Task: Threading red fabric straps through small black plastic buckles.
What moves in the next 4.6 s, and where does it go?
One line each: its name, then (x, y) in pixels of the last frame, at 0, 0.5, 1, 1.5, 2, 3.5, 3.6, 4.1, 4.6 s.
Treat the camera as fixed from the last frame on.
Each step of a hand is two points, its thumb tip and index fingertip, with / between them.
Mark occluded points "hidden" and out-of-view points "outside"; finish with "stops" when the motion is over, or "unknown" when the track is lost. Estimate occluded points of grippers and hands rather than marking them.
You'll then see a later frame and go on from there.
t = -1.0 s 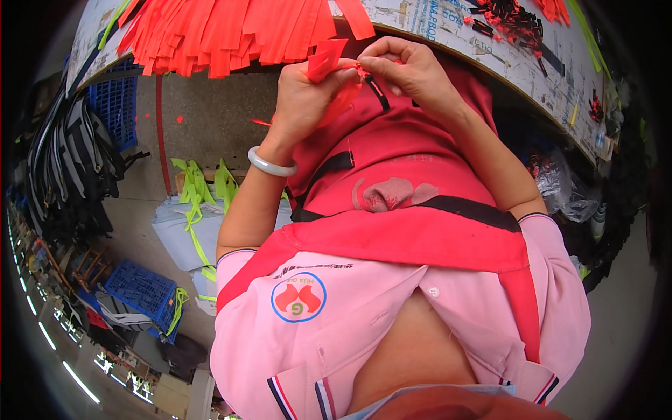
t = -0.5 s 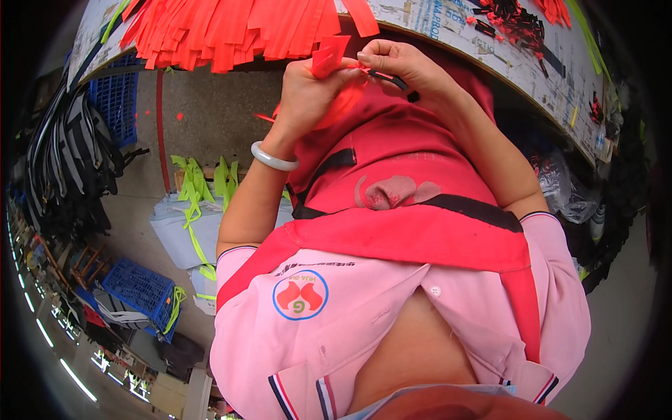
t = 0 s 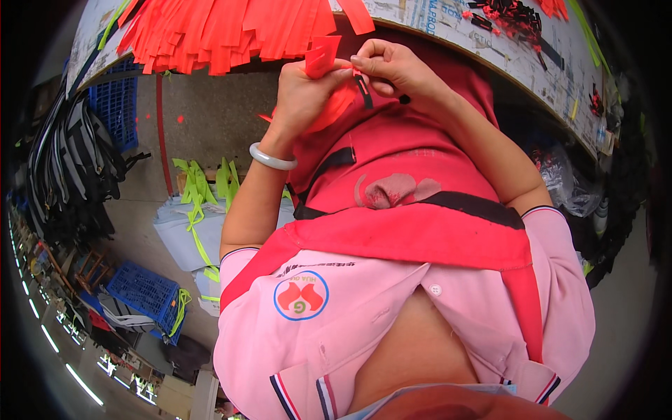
bunch of red fabric straps: (326, 69) (313, 62) (299, 54) (303, 54) (305, 61) (330, 61) (332, 61) (318, 50) (319, 43)
black plastic buckle with red tip: (363, 90) (357, 76) (354, 79) (355, 88) (360, 90) (373, 79) (375, 78) (361, 65) (368, 60)
small bunch of black buckles: (403, 98) (402, 102) (405, 101) (410, 99) (414, 97) hidden hidden (416, 86) (415, 85)
left hand: (349, 72)/(353, 66) (336, 56)/(340, 48) (332, 50)/(339, 51) (337, 58)/(342, 57) (338, 62)/(343, 63) (356, 67)/(357, 65) (358, 68)/(358, 69) (347, 51)/(352, 42) (350, 41)/(355, 37)
right hand: (355, 60)/(360, 68) (356, 61)/(351, 67) (360, 58)/(360, 59) (359, 65)/(364, 66) (360, 68)/(361, 73) (360, 58)/(356, 51) (361, 58)/(357, 53) (370, 47)/(370, 48) (373, 45)/(372, 48)

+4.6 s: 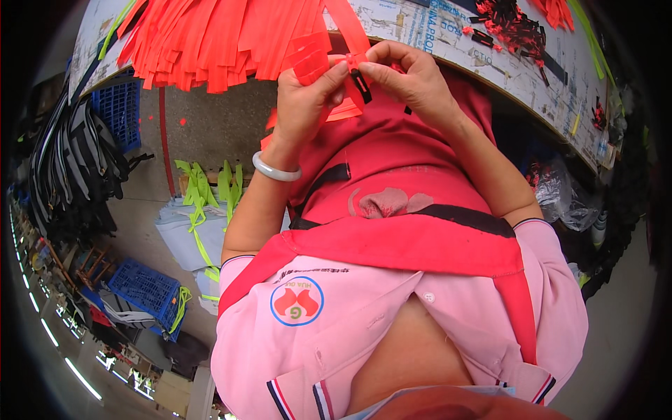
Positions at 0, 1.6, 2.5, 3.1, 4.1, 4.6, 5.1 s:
bunch of red fabric straps: (312, 66) (334, 68) (398, 89) (360, 72) (342, 63) (337, 61) (318, 54)
black plastic buckle with red tip: (360, 84) (376, 89) (397, 60) (391, 95) (391, 97) (377, 93) (368, 88)
left hand: (342, 65)/(349, 59) (365, 74)/(369, 70) (406, 56)/(413, 55) (398, 73)/(401, 68) (383, 71)/(385, 66) (376, 62)/(376, 54) (360, 55)/(363, 56)
right hand: (366, 69)/(365, 71) (378, 75)/(377, 69) (406, 35)/(412, 38) (420, 86)/(416, 79) (400, 74)/(396, 74) (380, 53)/(379, 60) (364, 69)/(367, 67)

